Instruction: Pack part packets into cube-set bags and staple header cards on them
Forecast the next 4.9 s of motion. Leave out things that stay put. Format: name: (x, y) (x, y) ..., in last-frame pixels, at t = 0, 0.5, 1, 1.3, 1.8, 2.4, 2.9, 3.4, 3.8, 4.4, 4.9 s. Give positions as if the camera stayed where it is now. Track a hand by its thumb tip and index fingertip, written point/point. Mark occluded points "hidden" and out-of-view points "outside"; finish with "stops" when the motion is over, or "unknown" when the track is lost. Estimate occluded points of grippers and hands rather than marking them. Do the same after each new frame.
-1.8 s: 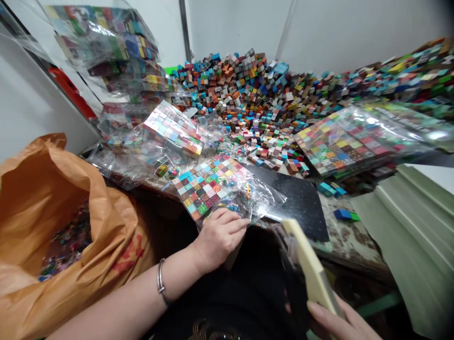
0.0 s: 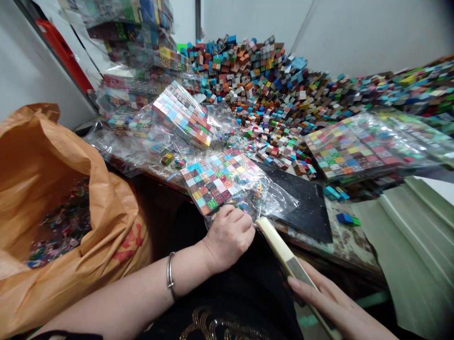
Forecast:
cream and black stapler: (291, 270) (289, 268) (284, 262) (282, 260) (279, 257) (281, 260) (284, 261) (286, 264) (306, 286) (337, 210) (327, 207)
left hand: (254, 229)/(251, 230) (254, 230)/(249, 234) (253, 231)/(248, 235) (253, 231)/(247, 238) (253, 231)/(252, 236) (253, 232)/(254, 237) (256, 235)/(258, 238) (255, 234)/(257, 236) (255, 233)/(257, 236) (256, 233)/(260, 232) (247, 233)/(255, 229)
right hand: (296, 276)/(284, 254) (291, 266)/(280, 250) (282, 263)/(273, 245) (279, 274)/(271, 267) (266, 265)/(273, 267) (268, 267)/(273, 265) (276, 271)/(278, 273) (275, 267)/(269, 259) (305, 304)/(298, 280) (330, 218)/(329, 209) (324, 213)/(326, 215)

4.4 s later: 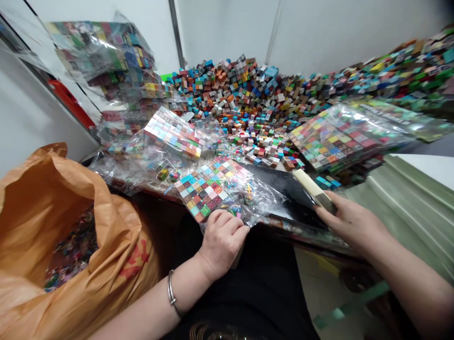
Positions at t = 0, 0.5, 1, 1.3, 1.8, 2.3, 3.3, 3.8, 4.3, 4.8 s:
cream and black stapler: (319, 197) (312, 196) (302, 200) (309, 207) (309, 207) (309, 207) (309, 207) (309, 207) (311, 229) (257, 281)
clear bag of colorful cubes and part packets: (223, 193) (221, 191) (222, 193) (221, 193) (221, 199) (223, 199) (212, 201) (211, 202) (214, 200) (215, 202)
left hand: (246, 230)/(250, 228) (239, 232)/(246, 226) (239, 235)/(247, 231) (240, 237)/(249, 231) (246, 277)/(243, 271) (245, 260)/(239, 238) (225, 229)/(233, 225) (227, 228)/(233, 231) (226, 228)/(232, 234) (225, 231)/(229, 243)
right hand: (317, 206)/(316, 198) (313, 203)/(317, 204) (296, 208)/(303, 198) (258, 221)/(253, 236) (249, 218)/(249, 227) (255, 218)/(245, 221) (237, 224)/(232, 229) (308, 219)/(314, 195) (326, 246)/(311, 222) (279, 310)/(260, 271)

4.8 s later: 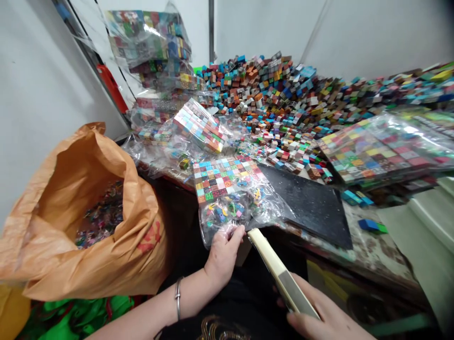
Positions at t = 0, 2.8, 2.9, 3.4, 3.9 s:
cream and black stapler: (282, 279) hidden (254, 275) (252, 273) (257, 272)

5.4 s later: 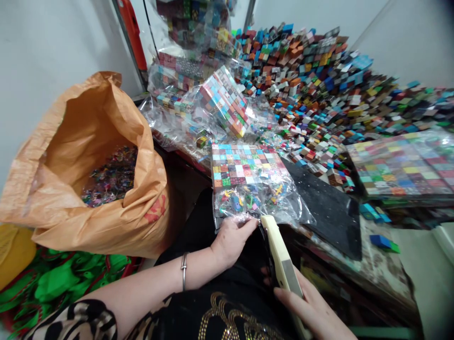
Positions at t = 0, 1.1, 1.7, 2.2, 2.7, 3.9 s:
cream and black stapler: (284, 269) (286, 269) (286, 269) (281, 264) (277, 262) (271, 255)
left hand: (257, 220)/(257, 231) (259, 219)/(260, 228) (261, 220)/(265, 226) (258, 221)/(264, 227) (257, 220)/(262, 228) (276, 235)/(272, 236)
right hand: (276, 283)/(266, 268) (278, 281)/(267, 270) (278, 281)/(268, 269) (268, 269)/(262, 267) (262, 262)/(267, 275) (264, 264)/(264, 265)

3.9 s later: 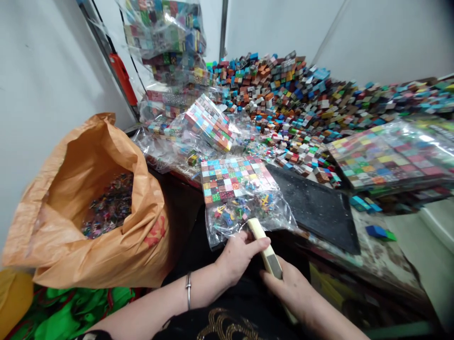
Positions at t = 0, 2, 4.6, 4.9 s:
cream and black stapler: (271, 263) hidden (357, 215) (357, 215)
clear bag of colorful cubes and part packets: (240, 196) (249, 200) (268, 177) (268, 177)
green printed header card: hidden hidden outside (363, 248)
left hand: (270, 241)/(268, 242) (248, 227)/(257, 231) unknown

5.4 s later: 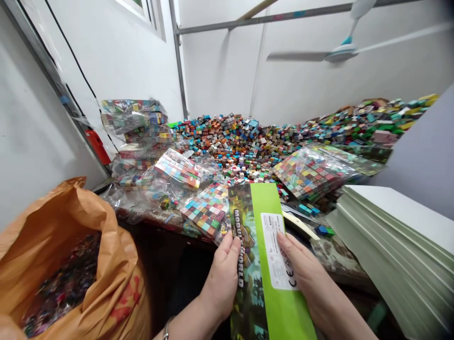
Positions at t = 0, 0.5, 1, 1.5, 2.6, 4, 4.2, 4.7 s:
clear bag of colorful cubes and part packets: (211, 212) (211, 212) (211, 212) (211, 212) (211, 212) (222, 211) (223, 209) (219, 204)
green printed header card: (264, 259) (265, 266) (257, 264) (255, 284) (263, 314) (295, 275) (283, 265) (260, 242)
left hand: (241, 237)/(244, 226) (251, 248)/(262, 242) (257, 251)/(261, 241) (249, 289)/(254, 292) (233, 264)/(233, 277) (222, 256)/(236, 225) (226, 246)/(243, 229) (232, 238)/(245, 231)
right hand: (274, 232)/(260, 228) (266, 243)/(255, 238) (264, 247)/(251, 241) (271, 286)/(270, 284) (275, 308)/(284, 335) (295, 255)/(283, 258) (285, 243)/(273, 247) (265, 224)/(257, 229)

